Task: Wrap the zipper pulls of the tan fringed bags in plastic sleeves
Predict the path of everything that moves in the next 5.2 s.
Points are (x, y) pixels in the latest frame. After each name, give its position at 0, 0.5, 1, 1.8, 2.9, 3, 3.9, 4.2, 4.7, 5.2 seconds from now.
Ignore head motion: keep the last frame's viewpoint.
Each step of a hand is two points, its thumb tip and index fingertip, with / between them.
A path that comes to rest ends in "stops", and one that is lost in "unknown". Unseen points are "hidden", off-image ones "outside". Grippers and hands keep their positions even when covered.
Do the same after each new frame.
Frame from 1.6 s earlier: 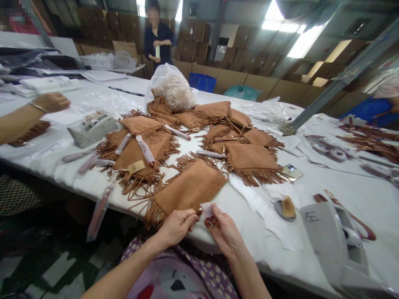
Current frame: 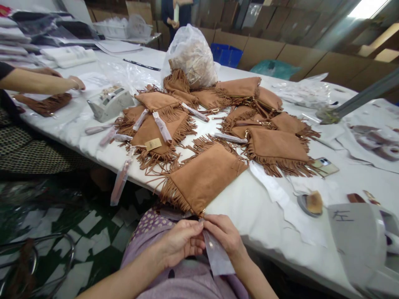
small translucent plastic sleeve: (217, 252) (214, 254) (219, 220) (216, 210) (225, 205) (220, 197) (226, 209) (225, 211) (229, 211) (230, 213)
left hand: (205, 222)/(206, 230) (208, 227)/(206, 227) (204, 218)/(210, 210) (211, 212)/(217, 207) (213, 206)/(212, 210) (211, 204)/(207, 213) (214, 207)/(214, 213) (216, 213)/(215, 210) (213, 214)/(220, 218) (211, 217)/(219, 218)
right hand: (209, 232)/(202, 221) (212, 228)/(206, 225) (224, 219)/(218, 222) (218, 209)/(218, 213) (217, 207)/(213, 209) (215, 208)/(211, 208) (219, 210)/(216, 212) (221, 210)/(217, 211) (224, 211)/(220, 208) (223, 207)/(222, 206)

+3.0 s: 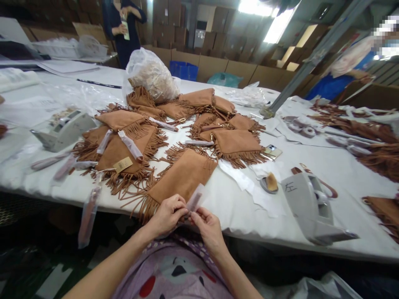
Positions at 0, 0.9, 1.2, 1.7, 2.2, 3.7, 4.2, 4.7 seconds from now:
tan fringed bag: (183, 179) (184, 180) (184, 180) (185, 179) (184, 179) (184, 186) stops
small translucent plastic sleeve: (195, 199) (203, 208) (202, 211) (206, 209) (207, 211) (203, 212) stops
left hand: (188, 208)/(187, 217) (192, 210)/(194, 215) (195, 215)/(195, 213) (192, 218)/(200, 218) (192, 220)/(199, 219) (200, 221)/(199, 222) unknown
right hand: (192, 211)/(190, 212) (196, 212)/(195, 214) (198, 211)/(196, 213) (202, 211)/(198, 209) (199, 207)/(200, 207) (376, 230)/(362, 235) (365, 236)/(355, 237) (349, 264)/(343, 267)

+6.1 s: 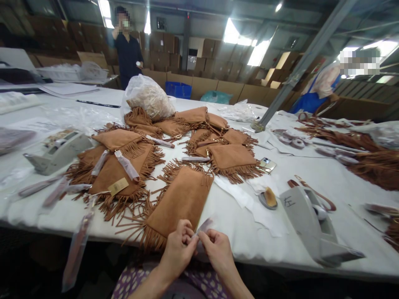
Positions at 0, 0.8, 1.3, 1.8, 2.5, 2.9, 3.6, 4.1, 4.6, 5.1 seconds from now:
tan fringed bag: (181, 202) (182, 201) (182, 203) (182, 203) (182, 203) (183, 201) (184, 202) (184, 208) stops
small translucent plastic sleeve: (203, 228) (199, 218) (206, 231) (202, 221) (206, 228) (204, 227) (208, 227) (206, 230) (209, 235) (213, 238)
left hand: (196, 235)/(196, 230) (197, 230)/(197, 235) (199, 239)/(204, 243) (196, 235)/(198, 238) (197, 236)/(199, 243) (202, 231)/(191, 223) (199, 227)/(196, 221) (164, 241)/(165, 244) (179, 243)/(179, 246) (203, 249)/(205, 234)
right hand: (199, 229)/(206, 244) (212, 223)/(207, 222) (204, 229)/(202, 219) (201, 239)/(204, 224) (201, 234)/(202, 222) (199, 228)/(197, 219) (201, 225)/(204, 237) (208, 226)/(203, 227) (211, 228)/(209, 224) (213, 231)/(210, 231)

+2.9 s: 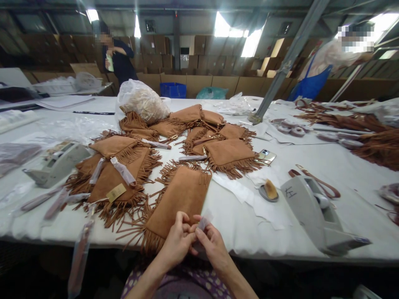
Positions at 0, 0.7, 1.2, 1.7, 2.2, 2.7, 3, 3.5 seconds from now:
tan fringed bag: (180, 202) (181, 202) (181, 208) (182, 209) (182, 207) (181, 208) stops
small translucent plastic sleeve: (202, 226) (206, 225) (204, 227) (207, 232) (211, 235) (213, 276) (201, 279) (199, 276)
left hand: (200, 231)/(190, 223) (197, 226)/(195, 221) (162, 244)/(164, 246) (177, 245)/(178, 247) (201, 249)/(203, 233) (190, 252)/(195, 268) (203, 253)/(208, 259) (197, 255)/(205, 261)
right hand: (197, 228)/(195, 218) (199, 224)/(204, 237) (206, 225)/(202, 226) (209, 227)/(208, 223) (210, 230)/(209, 230) (217, 271)/(205, 264) (220, 277)/(210, 275) (220, 266)/(215, 259)

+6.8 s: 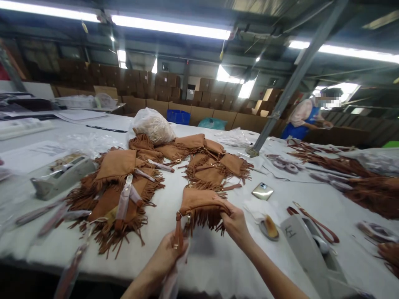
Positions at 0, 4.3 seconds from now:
tan fringed bag: (203, 205) (199, 232)
left hand: (192, 240)/(192, 237) (171, 287)/(169, 291)
right hand: (222, 212)/(213, 199) (167, 289)/outside

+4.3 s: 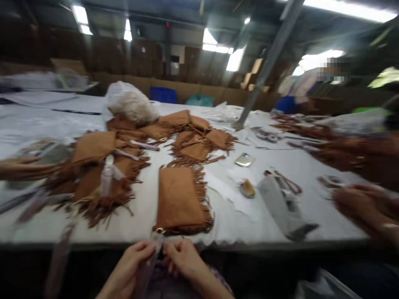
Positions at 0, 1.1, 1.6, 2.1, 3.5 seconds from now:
tan fringed bag: (180, 198) (171, 197) hidden hidden (173, 197)
left hand: (154, 243)/(154, 247) (149, 239)/(147, 242) unknown
right hand: (152, 246)/(154, 267) (146, 237)/(150, 250) unknown

